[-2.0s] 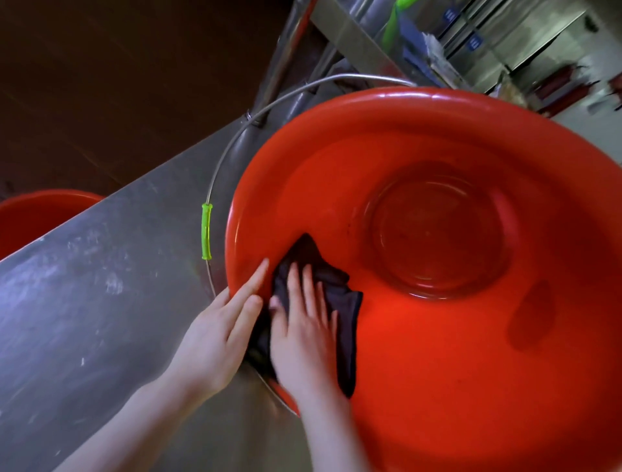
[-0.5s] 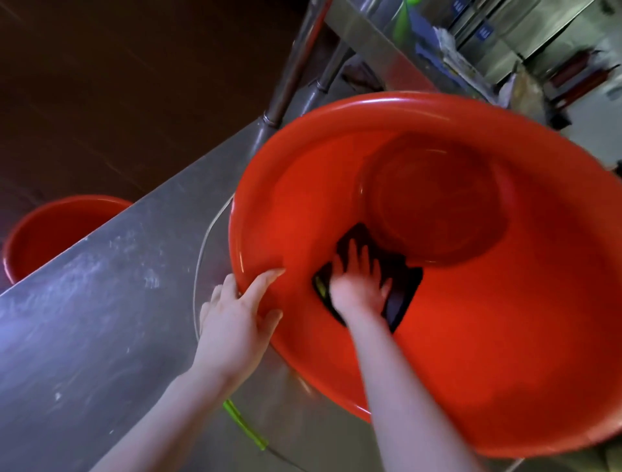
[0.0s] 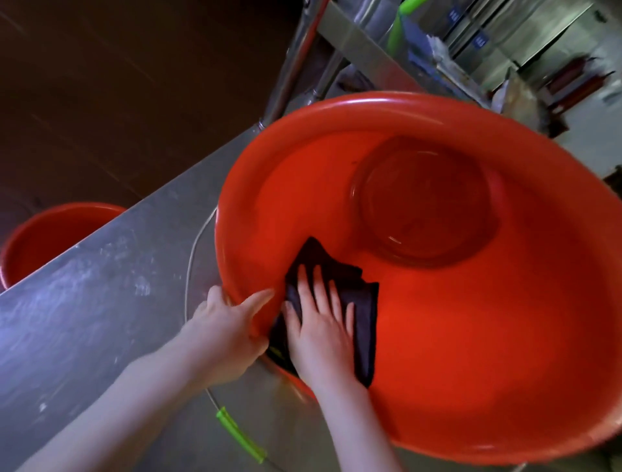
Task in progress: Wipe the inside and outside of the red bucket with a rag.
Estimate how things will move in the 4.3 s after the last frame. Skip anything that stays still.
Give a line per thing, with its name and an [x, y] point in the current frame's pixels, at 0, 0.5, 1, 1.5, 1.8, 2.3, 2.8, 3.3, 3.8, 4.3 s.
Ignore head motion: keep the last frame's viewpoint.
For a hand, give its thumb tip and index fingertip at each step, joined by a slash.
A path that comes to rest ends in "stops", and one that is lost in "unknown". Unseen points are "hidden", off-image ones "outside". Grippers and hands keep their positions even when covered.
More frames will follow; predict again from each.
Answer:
red bucket with wire handle: [423, 272] [429, 265] [423, 268] [428, 286] [431, 284] [452, 309] [457, 330] [457, 295] [432, 276] [446, 257]
dark rag: [326, 309] [345, 309] [363, 286] [356, 287] [344, 258] [399, 303] [343, 319] [391, 299] [322, 286] [393, 287]
left hand: [269, 331]/[275, 283] [242, 249]/[279, 193] [267, 302]/[271, 238] [276, 323]/[283, 275] [287, 330]/[295, 283] [288, 334]/[297, 285] [289, 336]/[305, 287] [267, 251]/[311, 216] [246, 278]/[276, 229] [244, 278]/[279, 215]
right hand: [285, 303]/[304, 265] [314, 301]/[335, 266] [331, 266]/[352, 246] [328, 268]/[348, 247] [324, 223]/[338, 205] [371, 288]/[384, 268] [308, 310]/[334, 274] [364, 287]/[378, 267] [289, 274]/[315, 243] [360, 276]/[360, 256]

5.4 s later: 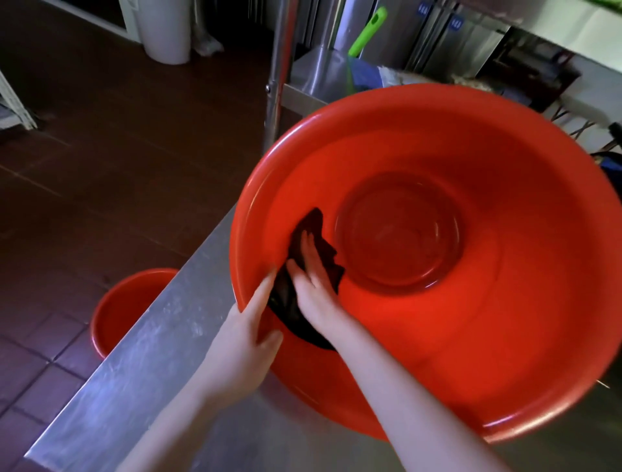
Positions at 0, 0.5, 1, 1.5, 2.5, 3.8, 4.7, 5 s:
red bucket with wire handle: [428, 263] [432, 284] [392, 267] [406, 225] [375, 178] [374, 181] [373, 184] [380, 189]
dark rag: [304, 277] [335, 303] [381, 244] [330, 242] [305, 208] [282, 238] [372, 207] [327, 261]
left hand: [273, 327]/[277, 260] [271, 303]/[267, 219] [251, 194]/[275, 109] [275, 157]/[307, 83] [239, 127]/[282, 56] [238, 134]/[279, 60] [235, 147]/[275, 70] [244, 146]/[287, 71]
right hand: [285, 261]/[301, 232] [327, 282]/[330, 278] [410, 206]/[390, 214] [308, 275]/[309, 241] [275, 222]/[280, 190] [271, 237]/[272, 242] [362, 209]/[364, 197] [320, 264]/[333, 260]

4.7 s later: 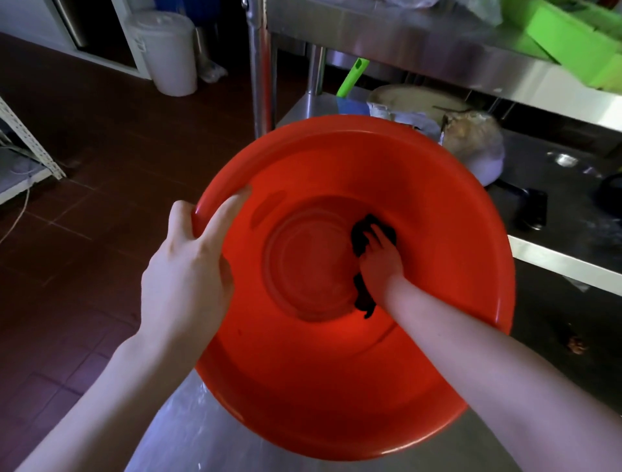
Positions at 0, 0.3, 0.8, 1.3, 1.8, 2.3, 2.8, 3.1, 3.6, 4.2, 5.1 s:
red bucket with wire handle: [352, 284] [358, 293] [373, 290] [375, 292] [367, 291] [359, 293] [367, 281] [365, 282] [361, 286] [369, 288] [365, 296]
dark rag: [371, 258] [329, 319] [274, 258] [308, 217] [293, 309] [379, 265] [307, 223] [295, 273] [348, 239] [295, 279] [308, 292]
left hand: [211, 261]/[241, 188] [219, 259]/[252, 188] [228, 260]/[268, 188] [226, 256]/[268, 190] [219, 255]/[254, 186] [217, 258]/[247, 191] [219, 261]/[249, 191] [218, 259]/[247, 190] [214, 258]/[242, 192] [220, 269]/[251, 197] [217, 269]/[246, 202]
right hand: [361, 262]/[363, 246] [321, 325]/[335, 314] [261, 255]/[274, 245] [309, 210]/[331, 207] [280, 325]/[281, 302] [362, 281]/[370, 261] [299, 251]/[281, 226] [294, 301]/[270, 283] [353, 257]/[336, 221] [304, 308]/[275, 284] [304, 321]/[288, 296]

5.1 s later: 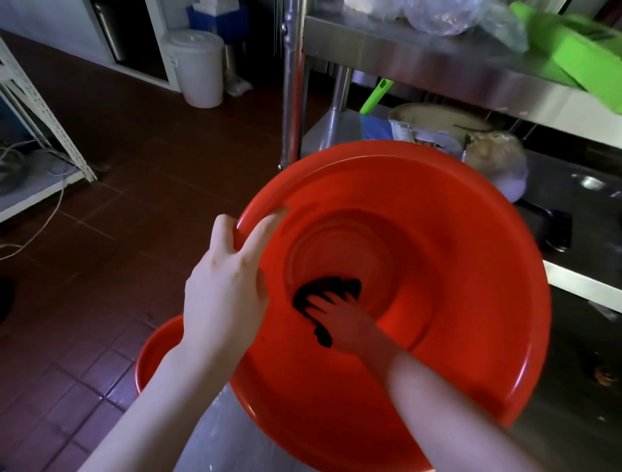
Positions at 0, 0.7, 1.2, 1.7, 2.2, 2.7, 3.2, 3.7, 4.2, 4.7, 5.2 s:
red bucket with wire handle: [387, 307] [386, 307] [365, 295] [344, 310] [372, 313] [296, 348] [321, 468] outside [318, 429] [309, 409] [315, 424]
dark rag: [325, 302] [378, 254] [363, 307] [398, 338] [424, 386] [547, 406] [391, 360] [358, 365] [294, 355] [376, 384] [445, 421]
left hand: [245, 272]/[277, 211] [240, 266]/[272, 208] [241, 288]/[252, 210] [234, 420]/[237, 289] [274, 391]/[279, 363] [309, 360]/[285, 332] [281, 345]/[260, 351] [227, 330]/[197, 385] [213, 306]/[228, 344] [218, 290]/[232, 319] [195, 337]/[212, 363]
right hand: [319, 330]/[305, 305] [364, 273]/[377, 243] [379, 322]/[360, 284] [412, 368]/[399, 309] [440, 418]/[423, 353] [547, 439]/[558, 357] [384, 407]/[387, 304] [373, 334]/[372, 290] [239, 343]/[267, 288] [334, 367]/[362, 315] [429, 377]/[452, 340]

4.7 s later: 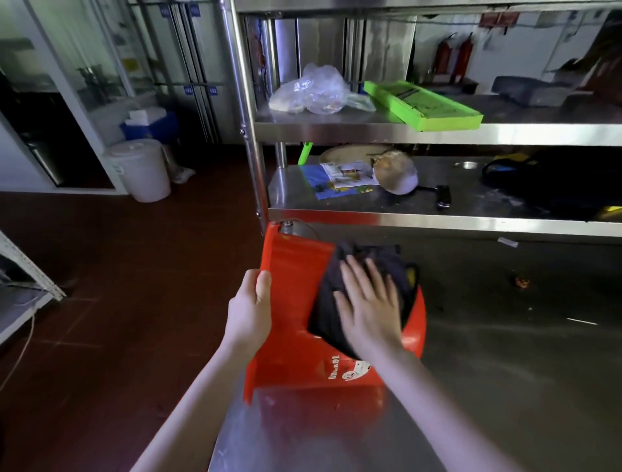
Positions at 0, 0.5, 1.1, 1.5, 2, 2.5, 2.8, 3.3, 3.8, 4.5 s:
red bucket with wire handle: [330, 316] [336, 320] [340, 331] [346, 328] [341, 319] [335, 315] [313, 327] [277, 347] [302, 328] [309, 328]
dark rag: [362, 297] [407, 309] [308, 321] [404, 304] [313, 303] [311, 297] [359, 291] [338, 323] [270, 311] [281, 311]
left hand: [262, 269]/[272, 287] [258, 297]/[270, 312] [274, 268]/[250, 253] [282, 270]/[263, 254] [259, 292]/[255, 267] [260, 313]/[258, 285] [227, 339]/[228, 309] [208, 271]/[196, 249] [220, 315]/[218, 283] [224, 353]/[218, 315]
right hand: [336, 293]/[341, 268] [388, 285]/[396, 267] [271, 341]/[270, 299] [388, 280]/[401, 260] [281, 304]/[285, 269] [278, 294]/[285, 263] [328, 268]/[341, 247] [301, 323]/[305, 285] [221, 313]/[231, 277] [248, 305]/[251, 273]

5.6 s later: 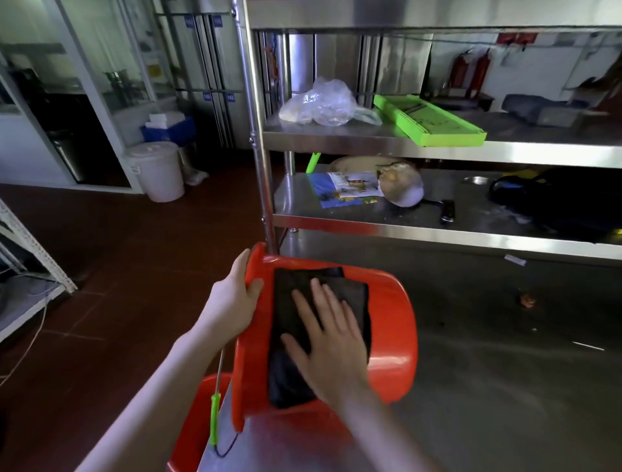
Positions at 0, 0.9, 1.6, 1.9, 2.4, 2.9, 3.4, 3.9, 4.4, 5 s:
red bucket with wire handle: [326, 336] [315, 332] [329, 357] [316, 336] [313, 340] [314, 349] [318, 341] [319, 342] [309, 352] [313, 341]
dark rag: [317, 333] [375, 313] [318, 335] [377, 316] [358, 318] [279, 333] [382, 327] [330, 322] [277, 331] [381, 324]
left hand: [256, 276]/[247, 245] [248, 333]/[244, 295] [271, 266]/[259, 247] [253, 307]/[248, 275] [234, 337]/[233, 303] [227, 305]/[228, 278] [237, 319]/[239, 293] [230, 338]/[236, 310] [225, 336]/[227, 309] [253, 310]/[244, 282]
right hand: [289, 334]/[301, 294] [353, 275]/[364, 265] [288, 324]/[298, 286] [353, 284]/[368, 267] [334, 286]/[348, 271] [238, 329]/[250, 288] [358, 293]/[374, 278] [304, 298]/[315, 275] [234, 320]/[247, 285] [355, 291]/[366, 274]

